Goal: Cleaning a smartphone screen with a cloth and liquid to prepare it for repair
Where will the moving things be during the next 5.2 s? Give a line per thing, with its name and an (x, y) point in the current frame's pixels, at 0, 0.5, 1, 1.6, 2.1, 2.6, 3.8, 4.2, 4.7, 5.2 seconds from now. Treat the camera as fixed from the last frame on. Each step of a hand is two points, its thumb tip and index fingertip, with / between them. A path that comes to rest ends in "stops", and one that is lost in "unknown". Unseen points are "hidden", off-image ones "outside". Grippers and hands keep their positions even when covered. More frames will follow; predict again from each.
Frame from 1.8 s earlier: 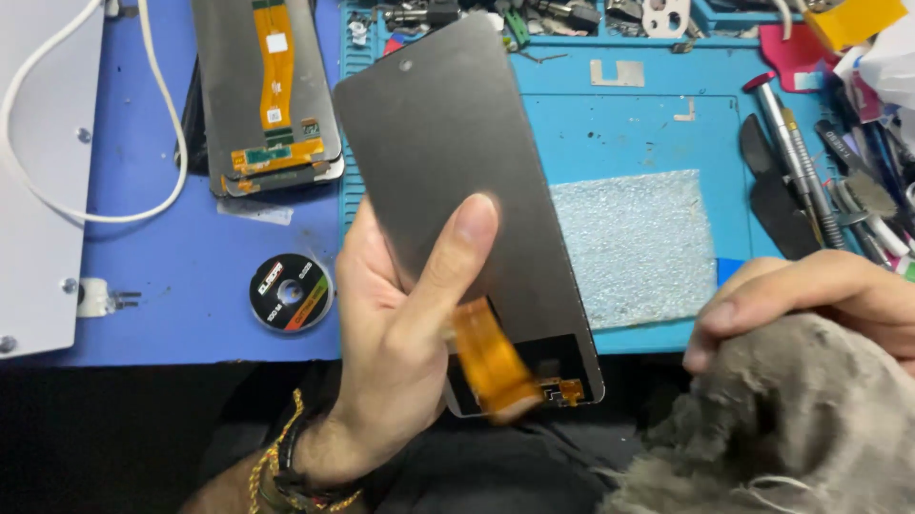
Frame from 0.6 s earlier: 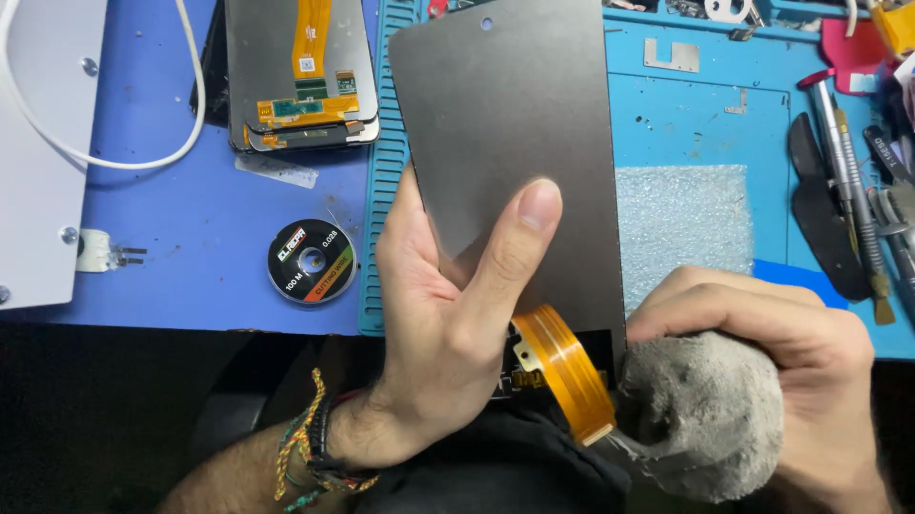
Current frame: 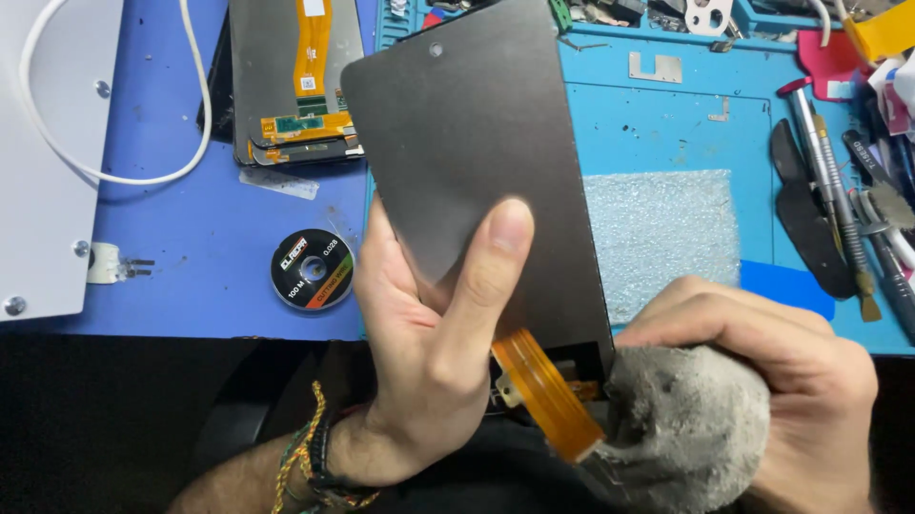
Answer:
smartphone display panel with orange flex cable: (489, 214) (499, 237) (516, 250) (508, 240) (566, 305) (569, 289) (540, 267) (467, 230) (450, 225) (475, 230)
gray cleaning cloth: (683, 425) (685, 419) (692, 389) (676, 380) (729, 356) (717, 331) (713, 370) (698, 475) (677, 436) (676, 408)
left hand: (516, 220)/(488, 141) (529, 246)/(490, 146) (531, 252)/(502, 168) (534, 237)/(518, 174) (591, 292)/(572, 201) (611, 296)/(601, 224) (579, 273)/(555, 213) (493, 220)/(480, 133) (471, 204)/(455, 106) (533, 253)/(521, 172)
right hand: (625, 369)/(620, 352) (645, 365)/(623, 339) (642, 343)/(624, 324) (615, 334)/(617, 318) (661, 310)/(654, 286) (665, 262)/(679, 252) (695, 332)/(658, 301) (660, 440)/(627, 421) (606, 384)/(601, 375) (630, 351)/(620, 317)

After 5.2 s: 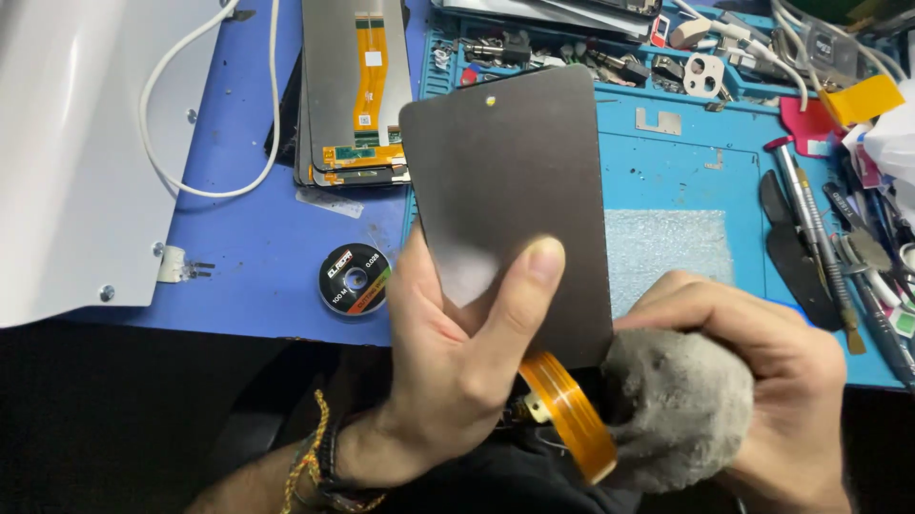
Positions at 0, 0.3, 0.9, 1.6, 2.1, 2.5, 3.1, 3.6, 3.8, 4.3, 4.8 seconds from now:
smartphone display panel with orange flex cable: (512, 246) (553, 279) (602, 321) (556, 289) (526, 260) (501, 240) (507, 235) (640, 354) (663, 390) (648, 418) (653, 433)
gray cleaning cloth: (676, 407) (704, 382) (759, 335) (697, 396) (665, 448) (719, 420) (680, 396) (809, 348) (844, 388) (839, 436) (790, 452)
left hand: (561, 264)/(550, 201) (599, 306)/(583, 228) (634, 329)/(620, 277) (603, 300)/(590, 257) (541, 221)/(537, 168) (505, 205)/(510, 162) (525, 227)/(518, 156) (647, 381)/(637, 319) (660, 410)/(668, 322) (682, 396)/(707, 370) (693, 411)/(705, 367)
right hand: (637, 356)/(628, 330) (670, 322)/(664, 305) (724, 285)/(715, 260) (700, 372)/(657, 321) (611, 405)/(617, 421) (671, 386)/(649, 356) (635, 363)/(623, 351) (747, 378)/(748, 292) (789, 410)/(788, 311) (854, 442)/(749, 373) (860, 439)/(768, 363)

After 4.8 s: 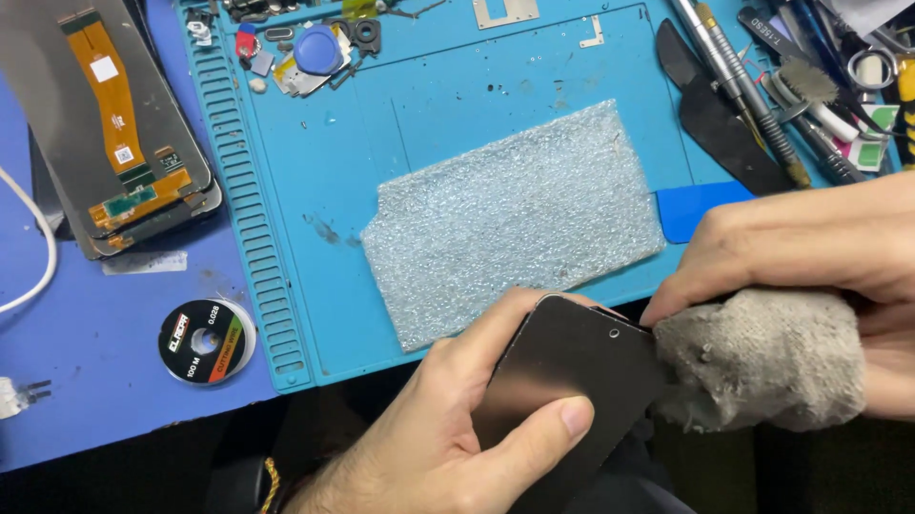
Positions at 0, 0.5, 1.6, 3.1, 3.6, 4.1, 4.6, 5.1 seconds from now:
smartphone display panel with orange flex cable: (550, 435) (552, 442) (533, 438) (465, 405) (480, 422) (478, 308) (526, 279) (569, 272)
gray cleaning cloth: (758, 358) (677, 347) (696, 344) (726, 370) (728, 342) (676, 418) (714, 376) (762, 340)
left hand: (585, 402)/(609, 324) (588, 402)/(573, 360) (562, 391)/(542, 357) (469, 319)/(475, 282) (475, 343)/(487, 311) (397, 272)/(370, 194) (493, 307)/(425, 187) (550, 253)/(415, 95)
right hand: (831, 325)/(718, 261) (711, 224)/(661, 200) (679, 239)/(631, 215) (804, 377)/(667, 285) (683, 342)/(629, 296) (635, 375)/(584, 337) (668, 350)/(630, 319) (704, 329)/(660, 296)

